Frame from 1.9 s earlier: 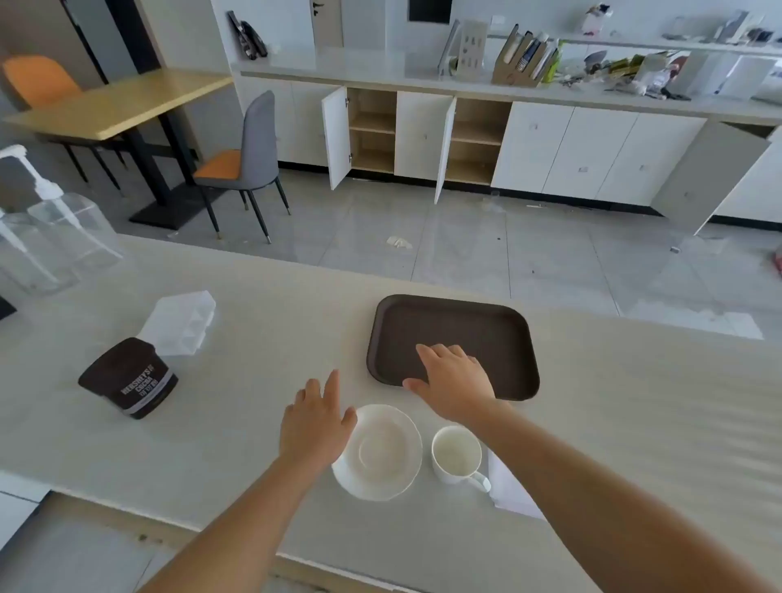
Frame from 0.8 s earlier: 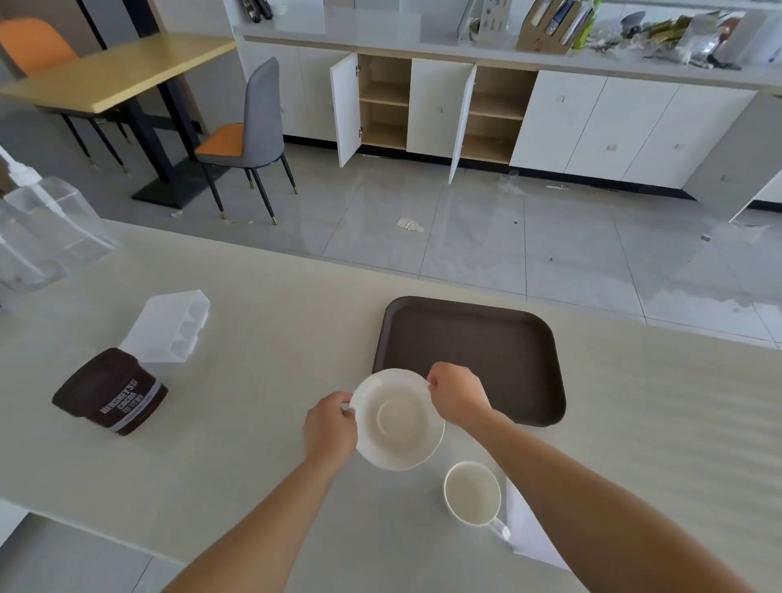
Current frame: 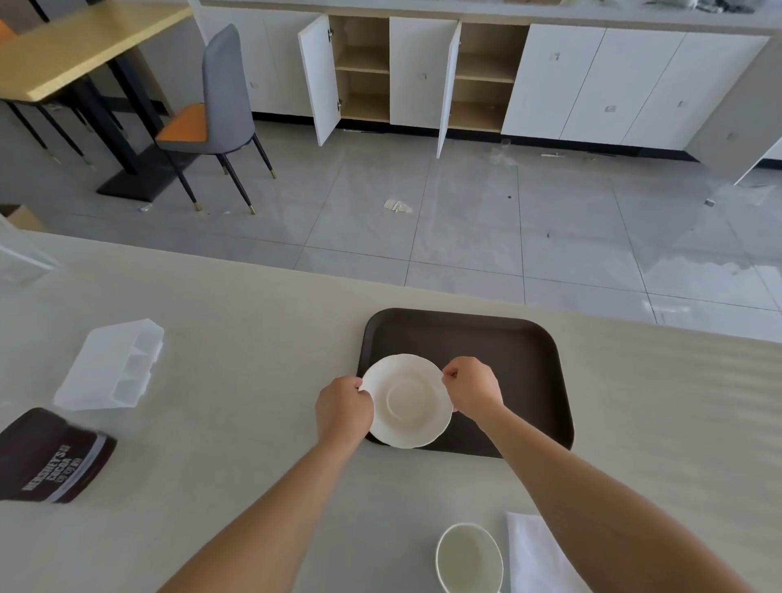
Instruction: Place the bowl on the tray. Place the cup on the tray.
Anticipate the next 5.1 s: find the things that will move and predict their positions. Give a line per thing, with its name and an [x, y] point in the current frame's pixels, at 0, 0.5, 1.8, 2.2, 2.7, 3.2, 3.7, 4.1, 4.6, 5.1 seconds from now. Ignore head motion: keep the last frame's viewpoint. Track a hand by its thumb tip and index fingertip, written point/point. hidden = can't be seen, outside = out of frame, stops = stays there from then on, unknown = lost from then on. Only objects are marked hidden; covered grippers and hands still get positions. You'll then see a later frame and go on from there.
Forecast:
white cup with handle: [469, 560] [469, 560] [467, 558] [467, 539] [475, 445] [480, 406] [480, 397] stops
folded white tissue: [540, 558] [540, 558] [540, 558] [540, 558] [540, 558] [540, 558] [540, 558] [540, 558] [552, 578] [559, 538]
left hand: [353, 400]/[371, 388] [358, 403]/[358, 386] [349, 461]/[326, 425] [343, 462]/[328, 430] stops
right hand: [457, 378]/[442, 384] [453, 375]/[438, 379] outside/[496, 592] [492, 572]/[505, 587] [498, 477]/[509, 493] [499, 426]/[504, 443] [502, 412]/[503, 425] [509, 423]/[519, 409] [541, 560]/[550, 501] [562, 531]/[580, 525]

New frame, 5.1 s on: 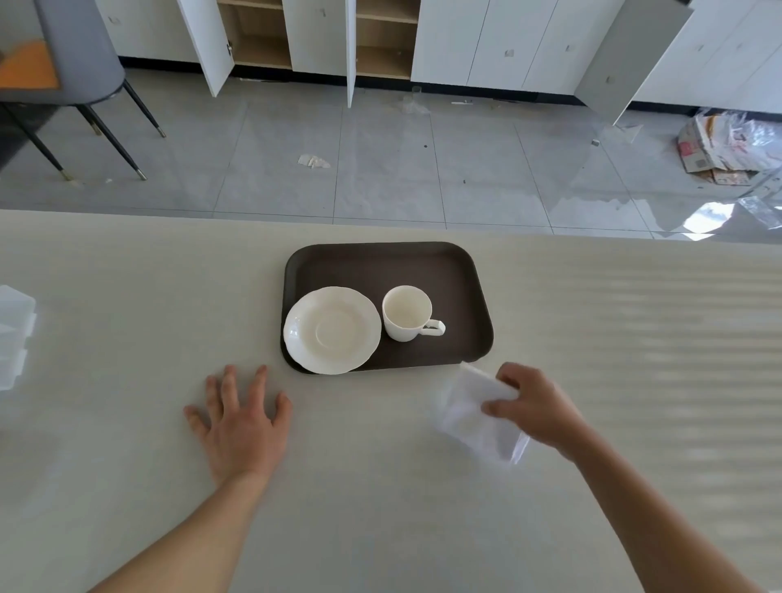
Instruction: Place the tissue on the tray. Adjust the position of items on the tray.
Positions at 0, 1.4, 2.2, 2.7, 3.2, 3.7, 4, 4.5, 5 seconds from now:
white shallow bowl: [332, 330] [332, 330] [334, 331] [333, 329] [333, 298] [328, 284] [327, 276] stops
folded white tissue: [485, 413] [462, 308] [449, 317] stops
left hand: [279, 402]/[259, 375] [279, 399]/[259, 375] [278, 399]/[253, 395] [279, 400]/[252, 393] stops
right hand: [488, 410]/[502, 401] [483, 311]/[487, 292] [350, 293]/[357, 283] [356, 288]/[352, 292] [367, 265]/[360, 271] [370, 269]/[363, 266] [370, 269]/[366, 265] [366, 275]/[363, 269] [415, 264]/[406, 261]

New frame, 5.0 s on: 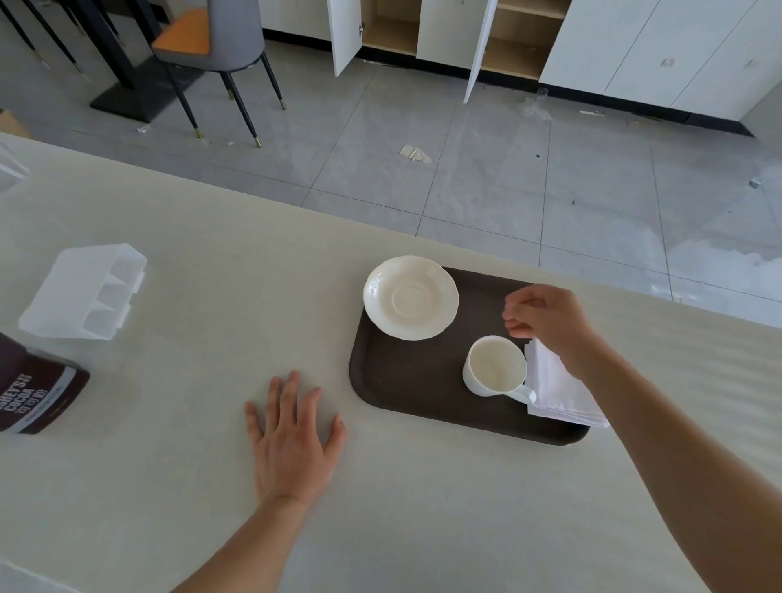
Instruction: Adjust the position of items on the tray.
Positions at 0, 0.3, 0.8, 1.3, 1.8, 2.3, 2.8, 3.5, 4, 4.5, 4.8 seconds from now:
white cup with handle: [495, 367] [495, 367] [494, 362] [494, 317] [493, 306] stops
folded white tissue: [562, 388] [562, 388] [562, 388] [562, 388] [562, 388] [562, 388] [562, 388] [562, 388] [569, 382] [567, 382] [550, 377]
left hand: [334, 421]/[314, 400] [334, 422]/[313, 400] [334, 423]/[314, 401] [334, 422]/[313, 401] [335, 421]/[314, 401] [334, 423]/[314, 401] [334, 422]/[314, 400] [333, 423]/[313, 401] [335, 424]/[313, 401] [382, 415]/[372, 422] [493, 430]/[485, 430]
right hand: [516, 312]/[506, 307] [543, 357]/[531, 354] [517, 381]/[520, 389] [508, 337]/[509, 353] [496, 323]/[496, 346] [485, 320]/[487, 340] [486, 325]/[489, 344] [483, 323]/[489, 340] [594, 376]/[586, 381] [596, 390]/[599, 385] [575, 391]/[578, 385]

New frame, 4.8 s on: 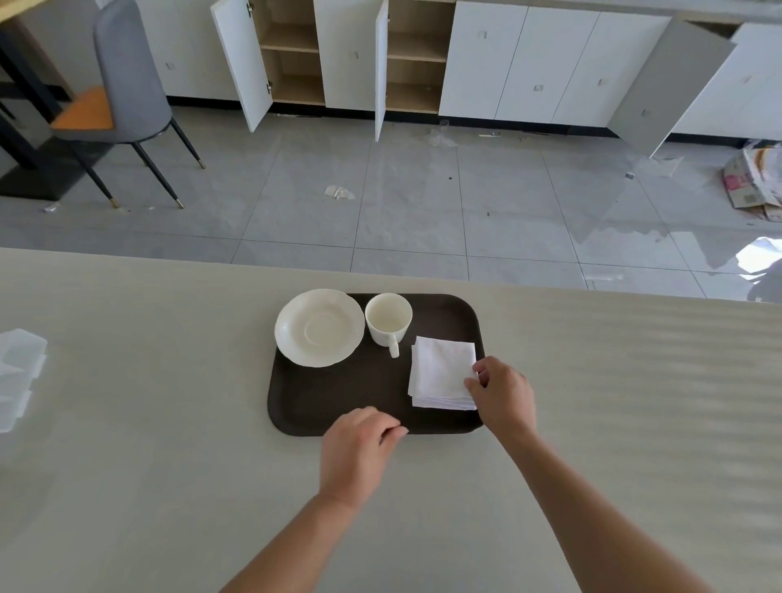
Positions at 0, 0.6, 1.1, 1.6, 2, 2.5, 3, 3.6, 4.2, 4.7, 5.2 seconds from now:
folded white tissue: [442, 373] [447, 374] [447, 374] [449, 369] [451, 360] [450, 354] [448, 348] [445, 339] [442, 332] stops
left hand: [402, 432]/[394, 433] [403, 468]/[415, 460] [375, 460]/[390, 458] [411, 414]/[416, 402] [407, 406]/[415, 399] [423, 403]/[423, 383] [418, 398]/[428, 386] [419, 388]/[425, 369] [439, 378]/[431, 359] [443, 352]/[440, 312] [439, 372]/[441, 334]
right hand: [474, 381]/[476, 375] [478, 389]/[475, 376] [479, 388]/[474, 374] [467, 409]/[470, 380] [467, 397]/[468, 376] [470, 394]/[471, 376] [473, 389]/[473, 377] [473, 377]/[469, 364] [470, 364]/[466, 354] [459, 340]/[462, 313] [466, 356]/[463, 333]

